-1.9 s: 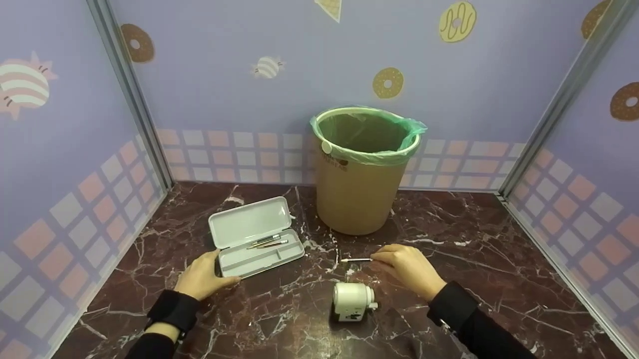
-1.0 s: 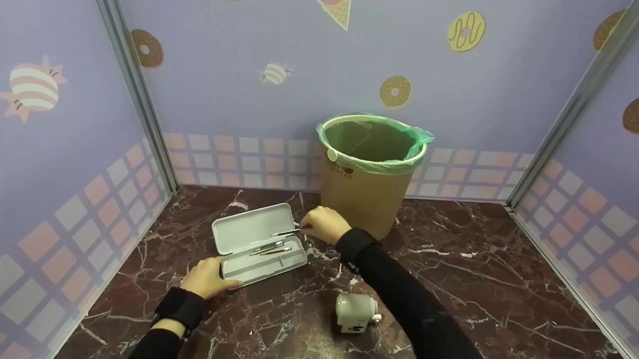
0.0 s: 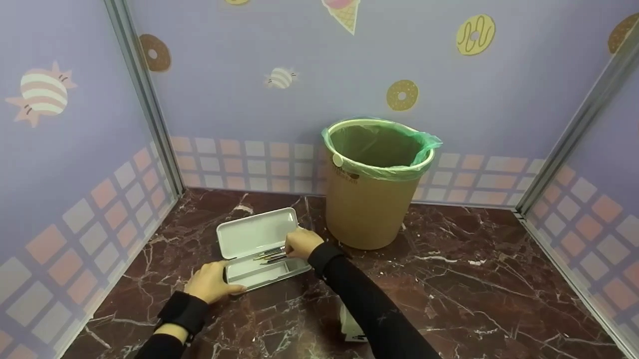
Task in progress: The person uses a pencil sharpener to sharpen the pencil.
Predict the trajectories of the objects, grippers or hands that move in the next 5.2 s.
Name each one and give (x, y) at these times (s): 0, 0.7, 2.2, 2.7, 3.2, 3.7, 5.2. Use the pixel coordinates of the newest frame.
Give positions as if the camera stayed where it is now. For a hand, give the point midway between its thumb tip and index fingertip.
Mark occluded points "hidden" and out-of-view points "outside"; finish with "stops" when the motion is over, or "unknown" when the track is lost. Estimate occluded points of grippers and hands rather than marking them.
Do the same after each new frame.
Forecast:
white hand-crank pencil sharpener: (350, 322) (350, 322) (350, 322) (361, 323) (360, 322) (363, 313) (364, 294)
left hand: (238, 272) (237, 274) (237, 273) (238, 271) (238, 272) (296, 279) (352, 296)
right hand: (286, 252) (288, 252) (354, 279) (355, 312) (355, 312) (361, 306) (368, 284)

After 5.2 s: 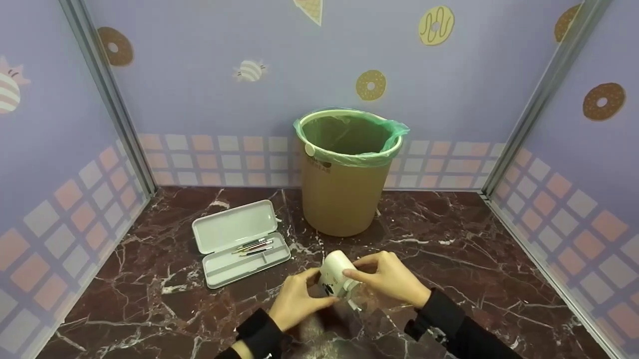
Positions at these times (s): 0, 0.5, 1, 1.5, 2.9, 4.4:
white hand-crank pencil sharpener: (337, 275) (339, 290) (350, 310) stops
left hand: (329, 280) (330, 297) (340, 317) (335, 313) stops
right hand: (343, 267) (353, 271) (345, 295) (347, 303) (342, 306) (349, 313)

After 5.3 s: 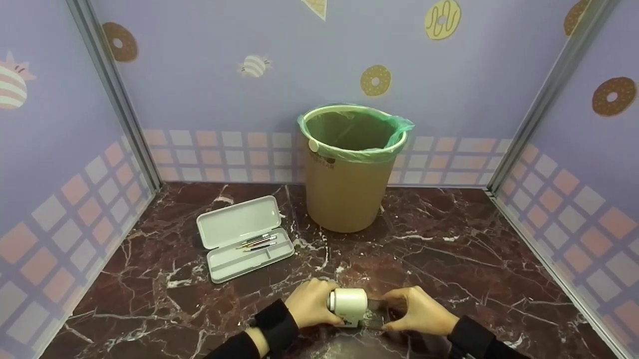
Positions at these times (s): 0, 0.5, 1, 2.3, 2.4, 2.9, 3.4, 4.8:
clear plastic shavings drawer: (377, 313) (386, 309) (397, 241) (374, 130) (370, 130) (354, 134) (347, 134) (362, 131)
right hand: (376, 309) (390, 302) (398, 240) (376, 126) (371, 126) (357, 120) (350, 124) (364, 117)

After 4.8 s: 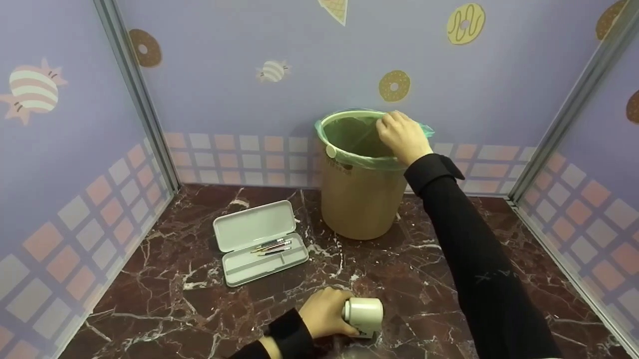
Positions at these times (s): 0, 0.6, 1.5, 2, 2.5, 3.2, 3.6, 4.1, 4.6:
clear plastic shavings drawer: (380, 138) (393, 133) (393, 139) (407, 230) (404, 300) (392, 326) (387, 327) stops
right hand: (383, 123) (392, 129) (397, 138) (411, 226) (408, 296) (394, 320) (390, 317) (390, 319) (375, 318)

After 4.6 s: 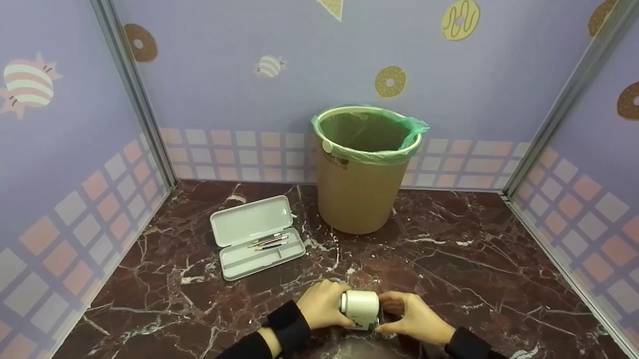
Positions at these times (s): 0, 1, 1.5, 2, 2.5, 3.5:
white hand-crank pencil sharpener: (360, 308) (360, 307) (360, 306) (360, 305) (380, 284) (461, 255)
left hand: (348, 310) (349, 308) (349, 308) (349, 307) (341, 267) (297, 216)
right hand: (371, 310) (366, 311) (361, 310) (360, 309) (384, 288) (459, 263)

